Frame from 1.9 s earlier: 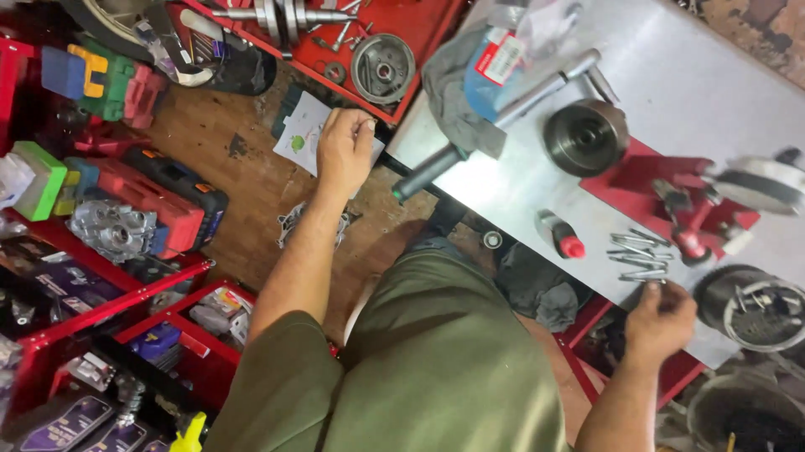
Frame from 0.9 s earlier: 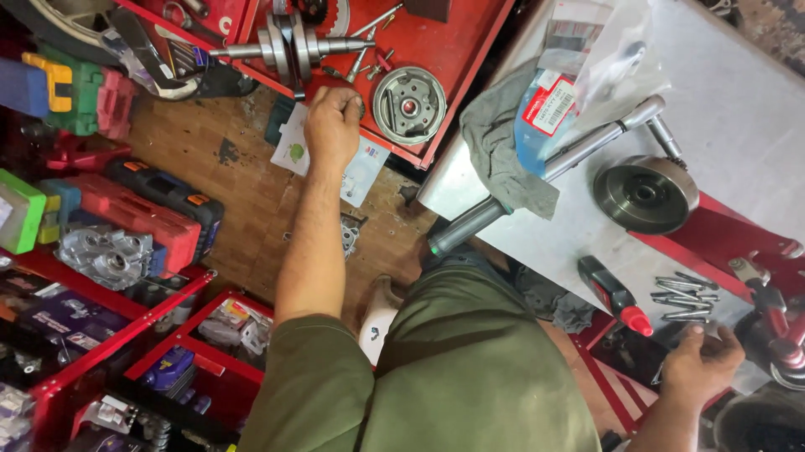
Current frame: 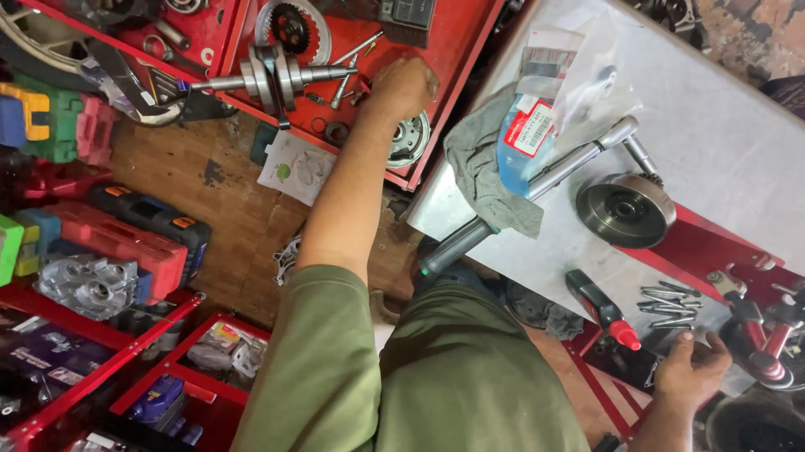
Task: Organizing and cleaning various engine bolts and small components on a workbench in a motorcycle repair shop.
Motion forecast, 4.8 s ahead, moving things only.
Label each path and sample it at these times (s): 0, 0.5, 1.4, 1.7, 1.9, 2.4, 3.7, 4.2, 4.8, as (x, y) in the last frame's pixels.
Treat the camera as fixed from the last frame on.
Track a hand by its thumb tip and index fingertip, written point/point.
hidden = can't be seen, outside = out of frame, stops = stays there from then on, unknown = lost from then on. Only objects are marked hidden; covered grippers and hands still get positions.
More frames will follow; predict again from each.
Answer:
left hand: (436, 92)/(438, 98) (452, 155)/(455, 140) (679, 350)/(686, 335) (706, 359)/(714, 347) (742, 372)/(757, 360) (780, 345)/(777, 340) outside outside (758, 367)/(775, 361)
right hand: (688, 338)/(707, 336) (683, 339)/(711, 341) (646, 407)/(655, 399) (653, 408)/(662, 402) (648, 401)/(657, 396) (660, 391)/(669, 385) (675, 403)/(681, 398) (664, 402)/(671, 398) (650, 403)/(659, 397)

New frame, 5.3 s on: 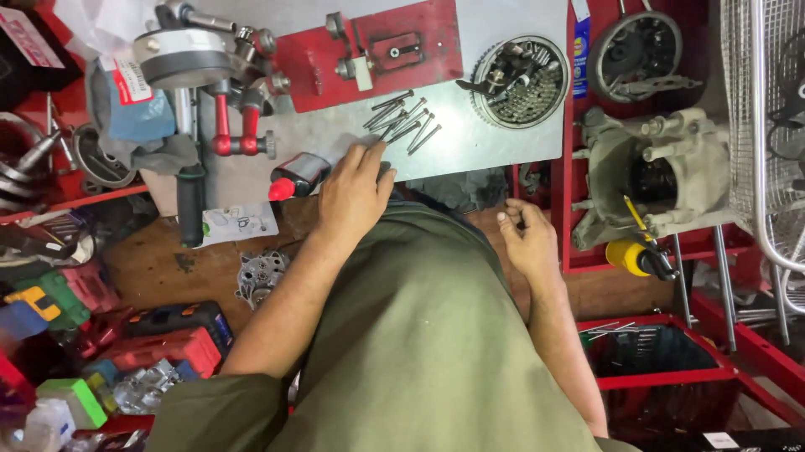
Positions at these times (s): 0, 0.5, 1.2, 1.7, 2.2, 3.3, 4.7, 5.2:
bunch of long engine bolts: (404, 122) (404, 122) (408, 114) (409, 117) (418, 120) (411, 120) (403, 145) (403, 145)
left hand: (393, 170)/(382, 144) (395, 144)/(379, 103) (424, 156)/(425, 133) (416, 153)/(413, 130) (421, 143)/(417, 110) (411, 135)/(401, 106) (447, 108)/(448, 91) (400, 152)/(397, 139)
right hand: (502, 217)/(509, 204) (506, 227)/(513, 215) (510, 231)/(518, 217) (508, 229)/(516, 215) (505, 229)/(513, 216) (503, 229)/(510, 217) (492, 229)/(498, 218) (488, 210)/(488, 199)

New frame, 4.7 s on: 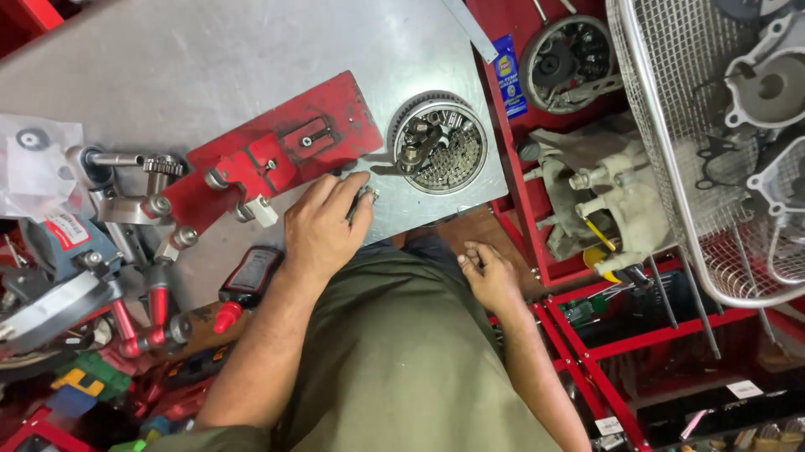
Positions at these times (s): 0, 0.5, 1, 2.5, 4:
left hand: (369, 194)/(366, 176) (341, 233)/(335, 220) (341, 231)/(338, 214) (345, 234)/(342, 212) (340, 219)/(324, 195)
right hand: (462, 261)/(468, 247) (448, 257)/(447, 244) (382, 228)/(374, 200) (377, 227)/(366, 200) (377, 230)/(356, 196)

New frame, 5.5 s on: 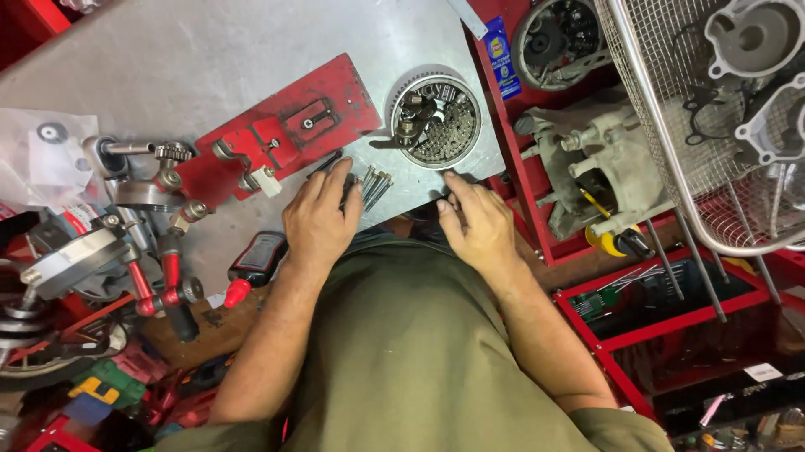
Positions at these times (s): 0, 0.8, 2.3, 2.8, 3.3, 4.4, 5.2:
grey cleaning rag: hidden hidden hidden (465, 181) (465, 181) (465, 181) (457, 198)
bunch of long engine bolts: (367, 185) (348, 189) (365, 188) stops
left hand: (355, 183)/(348, 161) (340, 196)/(331, 196) (373, 225)/(359, 206) (410, 272)/(405, 255) (390, 269)/(363, 281) (310, 329)/(301, 311) (355, 360)/(344, 346)
right hand: (441, 203)/(444, 179) (381, 200)/(362, 179) (460, 238)/(462, 222) (480, 264)/(480, 248) (520, 276)/(520, 288) (493, 275)/(500, 269) (456, 199)/(472, 182)

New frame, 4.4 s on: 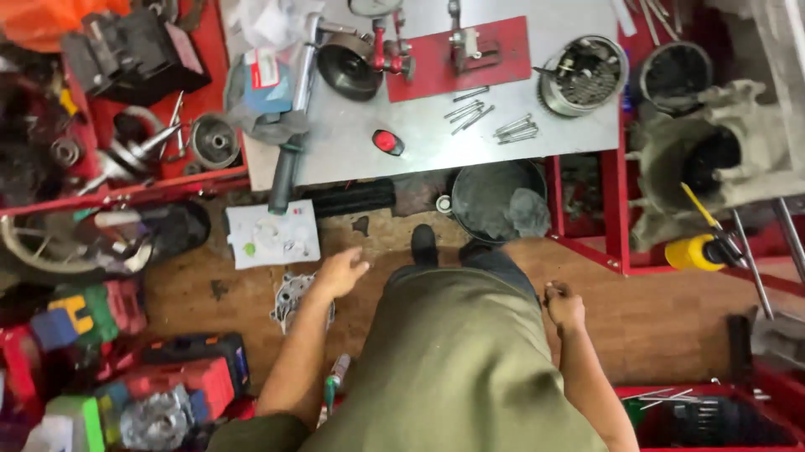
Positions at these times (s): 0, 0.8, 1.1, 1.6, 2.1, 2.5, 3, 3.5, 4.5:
grey cleaning rag: (527, 213) (516, 222) (519, 205) (511, 219) (513, 203) (527, 196) (515, 192) (529, 193) (499, 190)
left hand: (365, 263)/(359, 249) (401, 300)/(390, 291) (445, 252)/(432, 247) (524, 200)/(531, 198) (513, 188)/(515, 209) (521, 196)/(507, 213) (508, 194)/(502, 216) (516, 197)/(503, 213) (497, 186)/(477, 205)
right hand: (545, 283)/(550, 284) (516, 221)/(532, 215) (515, 231)/(517, 220) (526, 238)/(525, 215) (504, 221)/(513, 204) (513, 208)/(523, 191) (523, 209)/(526, 184) (530, 207)/(532, 200) (596, 70)/(598, 68)

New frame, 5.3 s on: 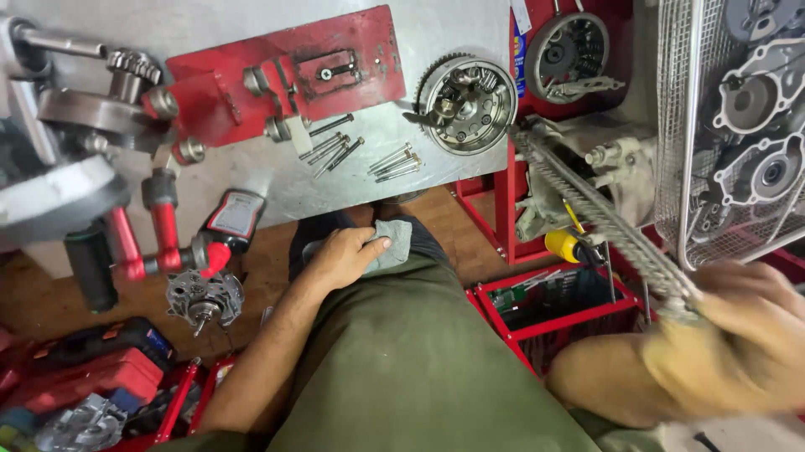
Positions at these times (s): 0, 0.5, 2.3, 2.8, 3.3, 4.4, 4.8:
grey cleaning rag: (391, 244) (378, 267) (195, 300) (197, 303) (199, 284) (432, 242) (471, 258)
metal timing chain: (604, 220) (614, 166) hidden hidden outside stops
left hand: (387, 241)/(363, 257) (374, 270)/(362, 270) (181, 292)/(190, 288) (184, 291)/(192, 285) (188, 271)/(198, 264) (425, 239)/(419, 242) (453, 254)/(466, 255)
right hand: (700, 288)/(697, 299) (685, 195)/(682, 190) unknown

